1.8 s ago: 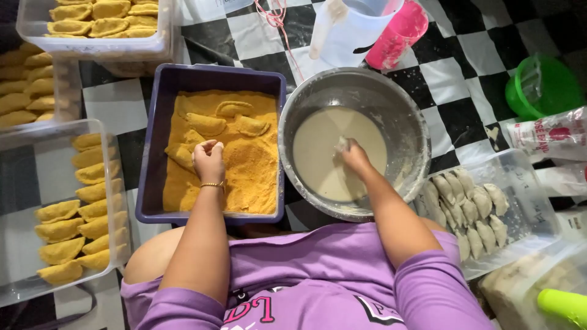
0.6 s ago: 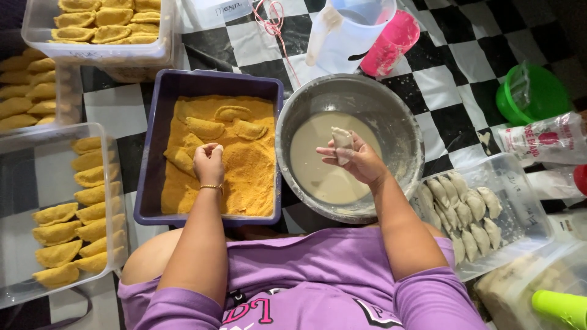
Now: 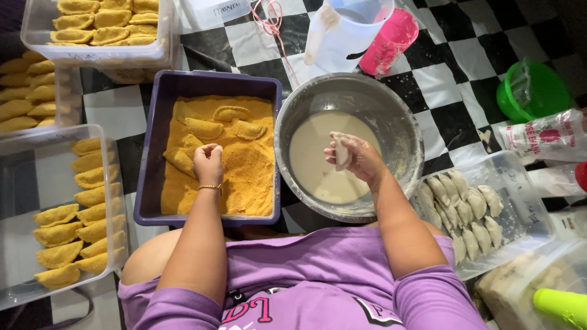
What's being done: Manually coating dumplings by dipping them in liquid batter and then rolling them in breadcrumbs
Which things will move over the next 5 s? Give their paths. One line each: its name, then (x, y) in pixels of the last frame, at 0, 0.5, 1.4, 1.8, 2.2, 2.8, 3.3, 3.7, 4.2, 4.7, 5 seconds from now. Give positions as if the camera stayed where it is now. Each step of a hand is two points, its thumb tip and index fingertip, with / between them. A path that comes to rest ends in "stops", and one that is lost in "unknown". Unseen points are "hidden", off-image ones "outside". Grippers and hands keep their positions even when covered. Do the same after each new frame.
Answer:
half-moon dumpling: (342, 152) (348, 152) (315, 144) (262, 160) (262, 160) (262, 160) (273, 168) (258, 160) (232, 126) stops
half-moon dumpling: hidden hidden hidden hidden hidden hidden (467, 242) (477, 242) (376, 148) (346, 152) (361, 148)
left hand: (221, 148)/(217, 147) (225, 151)/(221, 149) (262, 168)/(244, 159) (253, 146)/(247, 165) (233, 160)/(211, 158) (225, 149)/(230, 161) (269, 183)/(267, 170) (258, 161)/(254, 161) (225, 133)/(225, 142) (231, 143)/(226, 145) (230, 144)/(225, 146)
right hand: (345, 137)/(336, 132) (360, 127)/(342, 134) (317, 141)/(312, 134) (271, 153)/(269, 149) (475, 191)/(476, 185) (439, 248)/(450, 242) (465, 250)/(473, 250) (492, 241)/(490, 239) (366, 157)/(374, 144) (346, 150)/(346, 144) (356, 137)/(350, 133)

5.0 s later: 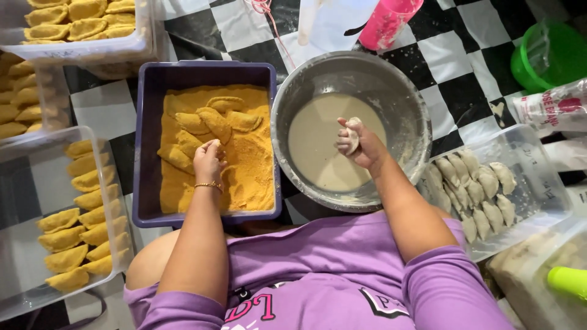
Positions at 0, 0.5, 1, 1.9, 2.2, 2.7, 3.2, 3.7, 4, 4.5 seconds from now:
half-moon dumpling: (351, 136) (341, 140) (342, 129) (347, 131) (351, 135) (306, 129) (251, 164) (251, 164) (251, 164) (259, 168)
left hand: (218, 140)/(215, 142) (219, 141)/(215, 142) (219, 140)/(216, 142) (220, 140)/(217, 141) (222, 140)/(219, 141) (254, 162)/(233, 154) (243, 143)/(238, 156) (224, 148)/(218, 153) (196, 154)/(200, 185) (254, 179)/(250, 173)
right hand: (347, 124)/(341, 119) (341, 153)/(343, 132) (336, 143)/(333, 122) (347, 129)/(341, 114) (364, 108)/(351, 123) (318, 141)/(312, 118) (280, 139)/(273, 133) (491, 218)/(493, 212) (459, 227)/(460, 224) (452, 192)/(461, 183)

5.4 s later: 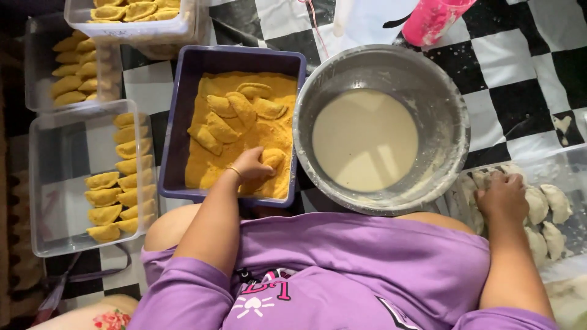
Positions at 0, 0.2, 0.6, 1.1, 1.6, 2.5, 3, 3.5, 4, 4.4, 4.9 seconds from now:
half-moon dumpling: (272, 160) (267, 149) (268, 160) (259, 137) (217, 110) (226, 109) stops
half-moon dumpling: (495, 178) (497, 183) (537, 176) (382, 136) (372, 131) (378, 132) (390, 139) (403, 137) (385, 124) (384, 128) (318, 123)
left hand: (271, 173)/(267, 161) (274, 153)/(260, 151) (264, 137)/(269, 144) (268, 145)/(260, 139) (231, 111)/(210, 104) (231, 114)/(220, 112) (230, 114)/(222, 111) (232, 113)/(225, 110) (233, 113)/(228, 111) (237, 113)/(234, 110) (283, 147)/(272, 150)
right hand: (480, 191)/(495, 178) (487, 190)/(502, 177) (554, 169)/(548, 169) (380, 146)/(386, 137) (374, 114)/(361, 118) (394, 104)/(377, 115) (416, 115)/(387, 121) (405, 121)/(397, 122) (374, 134)/(390, 114) (381, 112)/(379, 120) (313, 146)/(313, 119)

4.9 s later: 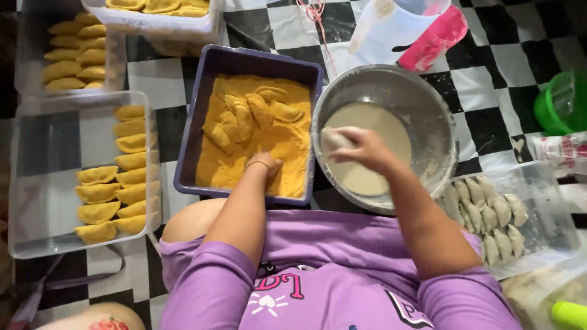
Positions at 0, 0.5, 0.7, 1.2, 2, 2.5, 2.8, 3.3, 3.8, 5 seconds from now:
half-moon dumpling: (336, 140) (292, 162) (292, 162) (292, 162) (292, 162) (287, 167) (285, 172) (275, 165) (287, 161) (287, 95)
half-moon dumpling: hidden hidden hidden hidden (475, 219) (475, 219) (479, 218) (506, 214) (381, 149) (385, 149)
left hand: (282, 161)/(268, 163) (294, 144)/(291, 148) (281, 175)/(274, 160) (278, 141)/(261, 160) (273, 150)/(256, 157) (288, 164)/(279, 161) (291, 172)/(279, 171) (278, 143)/(269, 144) (295, 181)/(284, 166) (275, 128)/(269, 122)
right hand: (329, 161)/(329, 136) (323, 137)/(320, 130) (416, 144)/(419, 137) (481, 196)/(491, 198) (496, 217)/(498, 216) (465, 220)/(473, 211) (473, 222)/(483, 212) (510, 213)/(511, 207) (377, 154)/(383, 145) (398, 130)/(377, 140)

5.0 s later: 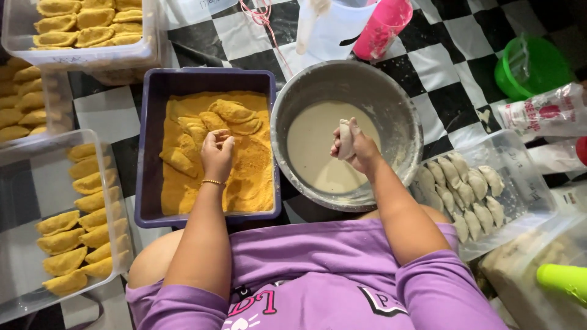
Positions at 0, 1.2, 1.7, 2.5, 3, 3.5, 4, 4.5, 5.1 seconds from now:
half-moon dumpling: (346, 139) (370, 123) (291, 144) (251, 154) stops
left hand: (233, 138)/(227, 132) (251, 165)/(231, 158) (253, 166)/(231, 172) (234, 162)/(220, 159) (209, 153)/(202, 175) stops
right hand: (353, 119)/(336, 132) (358, 134)/(363, 119) (293, 151)/(286, 138) (481, 174)/(483, 171) (448, 159)/(461, 159) (457, 158)/(459, 157) (451, 162)/(449, 151) (448, 163)/(446, 153) (447, 165)/(451, 162)

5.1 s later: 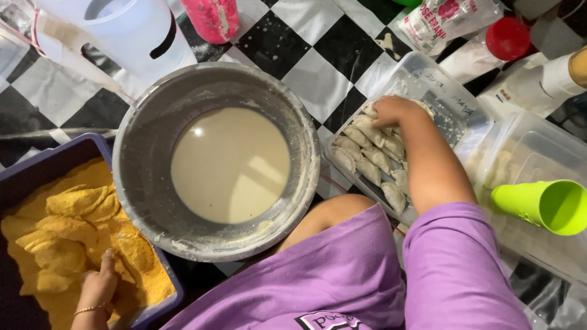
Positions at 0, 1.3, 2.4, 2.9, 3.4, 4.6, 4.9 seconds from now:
half-moon dumpling: (136, 251) (136, 251) (136, 251) (136, 251) (147, 252) (68, 214) (68, 214)
half-moon dumpling: (371, 112) (391, 121) (264, 126) (245, 165) (232, 150) (168, 209) (165, 229)
left hand: (108, 250)/(119, 279) (109, 249)/(119, 282) (122, 237)/(141, 253) (107, 232)/(125, 225) (169, 254)/(160, 248) (168, 218)/(160, 221) (127, 227)/(151, 237)
right hand: (377, 126)/(381, 118) (398, 130)/(390, 118) (263, 139)/(264, 123) (238, 161)/(241, 146) (229, 161)/(219, 150) (176, 227)/(165, 204) (164, 223)/(155, 219)

